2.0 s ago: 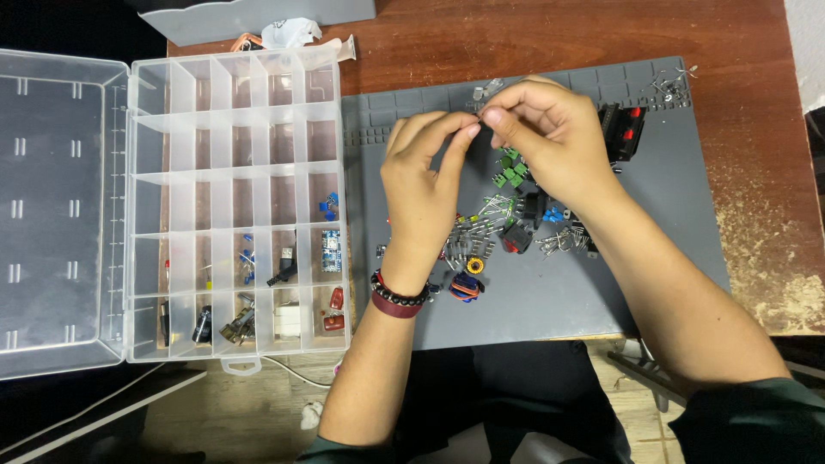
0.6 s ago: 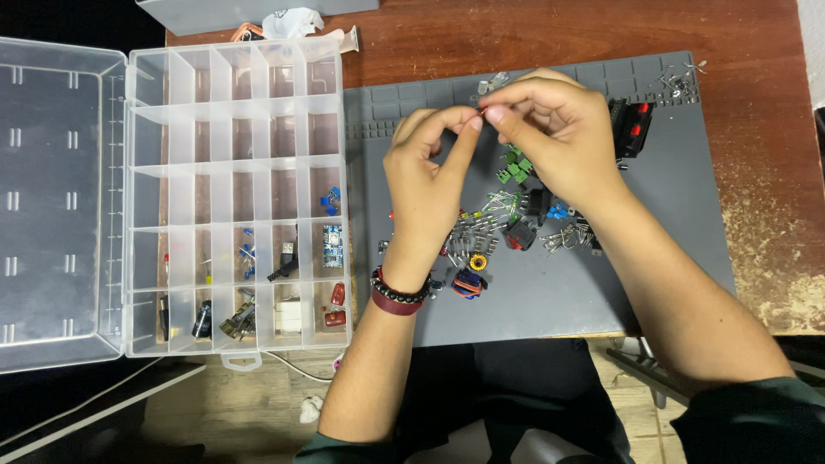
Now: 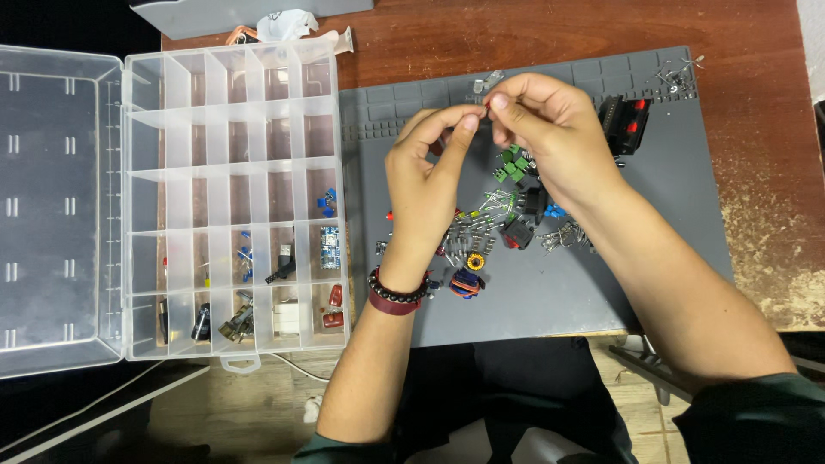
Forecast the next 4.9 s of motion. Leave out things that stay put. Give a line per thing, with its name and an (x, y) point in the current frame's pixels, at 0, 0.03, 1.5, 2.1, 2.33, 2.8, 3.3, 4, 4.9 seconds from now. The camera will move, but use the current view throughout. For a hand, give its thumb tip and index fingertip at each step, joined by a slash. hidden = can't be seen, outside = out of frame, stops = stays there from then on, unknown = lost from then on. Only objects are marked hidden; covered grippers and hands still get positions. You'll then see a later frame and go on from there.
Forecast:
left hand: (473, 118)/(484, 114) (473, 119)/(484, 113) (464, 115)/(461, 115) (455, 114)/(457, 117) (463, 115)/(448, 111) (473, 119)/(473, 115) (468, 120)/(473, 121) (455, 113)/(453, 116) (470, 117)/(461, 100)

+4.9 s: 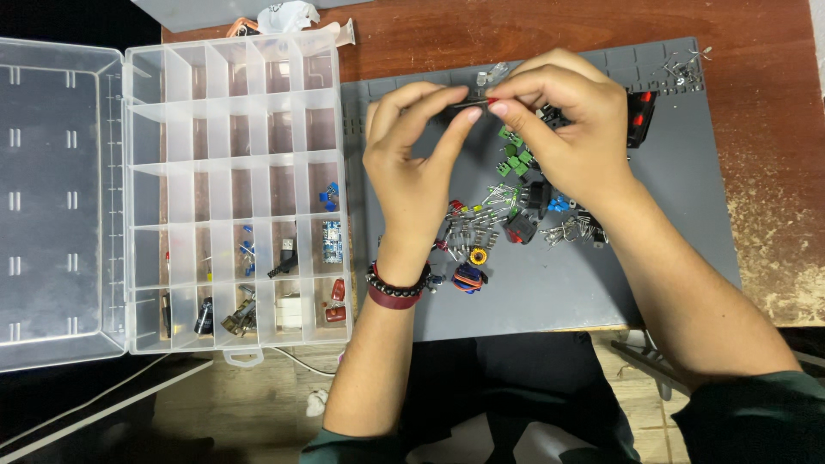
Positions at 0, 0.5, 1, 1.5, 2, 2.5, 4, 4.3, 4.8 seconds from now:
small red LED: (492, 101) (486, 109) (500, 90) (495, 89) (497, 90) (459, 95) hidden hidden hidden
small red LED: hidden hidden hidden hidden hidden hidden (439, 196) (442, 194) (489, 90)
left hand: (473, 109)/(464, 91) (471, 110)/(468, 108) (457, 105)/(460, 96) (454, 104)/(457, 98) (459, 105)/(462, 98) (436, 105)/(445, 101) (262, 206)/(260, 198) (379, 130)/(388, 125) (495, 97)/(490, 88)
right hand: (491, 98)/(490, 99) (486, 105)/(485, 107) (501, 87)/(500, 90) (504, 84)/(494, 104) (502, 86)/(500, 92) (507, 80)/(493, 105) (446, 200)/(437, 185) (447, 197)/(443, 195) (497, 91)/(495, 90)

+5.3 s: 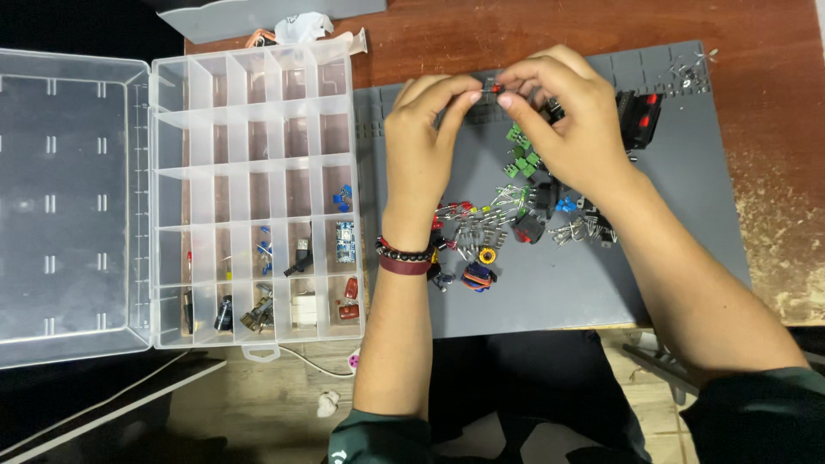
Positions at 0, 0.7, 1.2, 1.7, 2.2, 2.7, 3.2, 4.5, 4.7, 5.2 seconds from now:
small red LED: (496, 89) (500, 91) (512, 80) (509, 86) (513, 82) (526, 70) (503, 88) (490, 81) stops
left hand: (475, 94)/(481, 91) (475, 92)/(480, 87) (488, 88)/(487, 74) (488, 89)/(492, 84) (485, 87)/(496, 91) (507, 98)/(507, 90) (499, 94)/(504, 82) (488, 88)/(491, 76) (489, 90)/(489, 79) (499, 94)/(499, 70)
right hand: (502, 95)/(499, 83) (503, 89)/(501, 92) (514, 82)/(511, 81) (508, 90)/(507, 84) (513, 83)/(512, 80) (515, 85)/(511, 79) (503, 94)/(500, 93) (519, 80)/(511, 77) (511, 92)/(514, 82) (518, 80)/(520, 83)

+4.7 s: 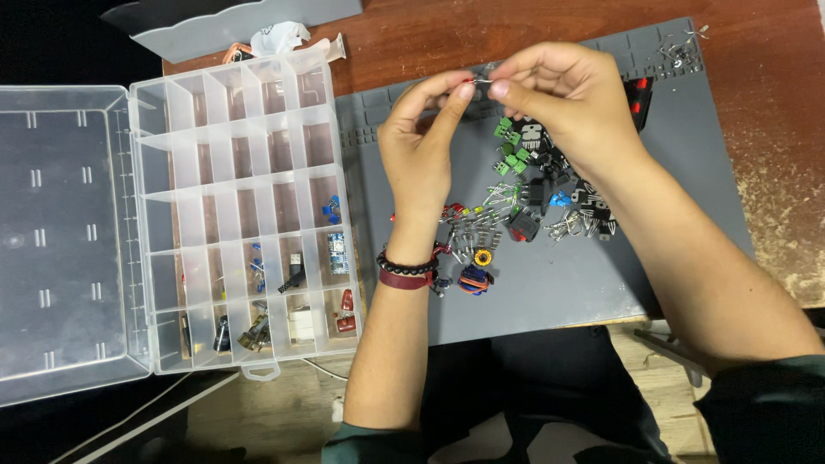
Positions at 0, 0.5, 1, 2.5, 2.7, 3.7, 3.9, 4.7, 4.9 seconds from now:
small red LED: (468, 81) (473, 85) (473, 85) (481, 89) (485, 91) (492, 91) (498, 90) (497, 89) (474, 84)
left hand: (468, 89)/(468, 78) (479, 94)/(477, 68) (453, 86)/(475, 85) (475, 90)/(489, 93) (481, 93)/(492, 94) (485, 98)/(496, 109) (493, 103)/(499, 94) (491, 97)/(496, 89) (471, 89)/(475, 83)
right hand: (492, 90)/(494, 79) (498, 76)/(500, 80) (503, 69)/(506, 82) (488, 86)/(490, 80) (491, 87)/(496, 89) (501, 73)/(506, 76) (501, 72)/(508, 80) (512, 66)/(498, 73) (490, 88)/(495, 92)

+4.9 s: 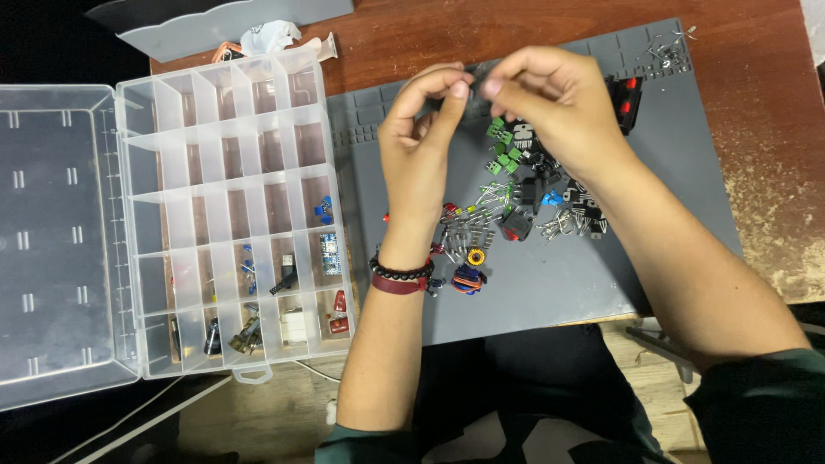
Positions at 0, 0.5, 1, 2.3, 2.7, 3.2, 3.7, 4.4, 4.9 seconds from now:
small red LED: (465, 84) (478, 88) (478, 91) (478, 93) (473, 96) (483, 90) (486, 79) (491, 74) (497, 73)
left hand: (462, 89)/(467, 83) (473, 90)/(480, 86) (452, 85)/(454, 77) (460, 85)/(466, 82) (450, 85)/(462, 88) (471, 93)/(471, 89) (472, 91)/(477, 86) (477, 96)/(481, 90) (477, 96)/(481, 88)
right hand: (482, 88)/(486, 91) (477, 96)/(474, 100) (480, 91)/(482, 100) (483, 93)/(480, 104) (478, 92)/(478, 105) (490, 84)/(494, 117) (490, 79)/(486, 84) (495, 71)/(493, 82) (484, 89)/(483, 84)

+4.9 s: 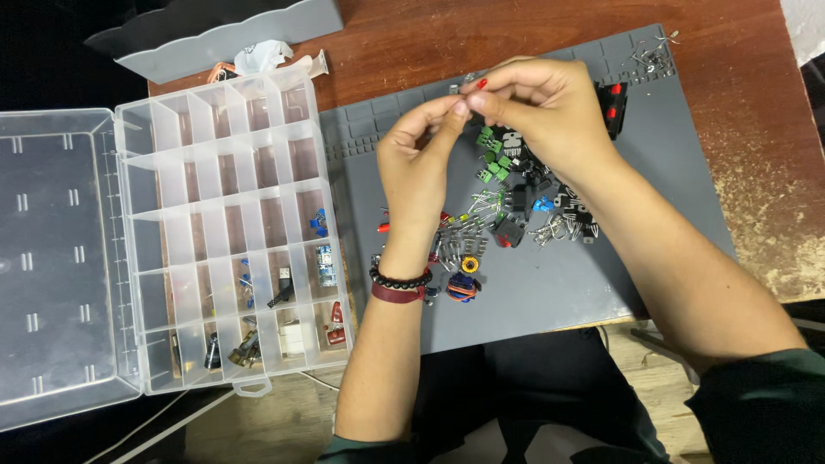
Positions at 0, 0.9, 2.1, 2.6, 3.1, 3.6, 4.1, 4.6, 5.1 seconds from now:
small red LED: (481, 84) (459, 115) (460, 100) (449, 96) (458, 97) (422, 109) (149, 310) hidden hidden
left hand: (463, 107)/(466, 99) (456, 105)/(455, 96) (456, 103)/(461, 99) (448, 100)/(450, 95) (455, 100)/(457, 94) (426, 113)/(423, 114) (131, 299)/(105, 302) (166, 296)/(140, 295) (382, 219)/(386, 212)
right hand: (469, 100)/(468, 95) (455, 126)/(454, 117) (469, 95)/(469, 97) (468, 87)/(478, 85) (468, 91)/(468, 92) (534, 33)/(527, 44) (485, 76)/(485, 80) (449, 136)/(458, 130) (433, 217)/(429, 215)

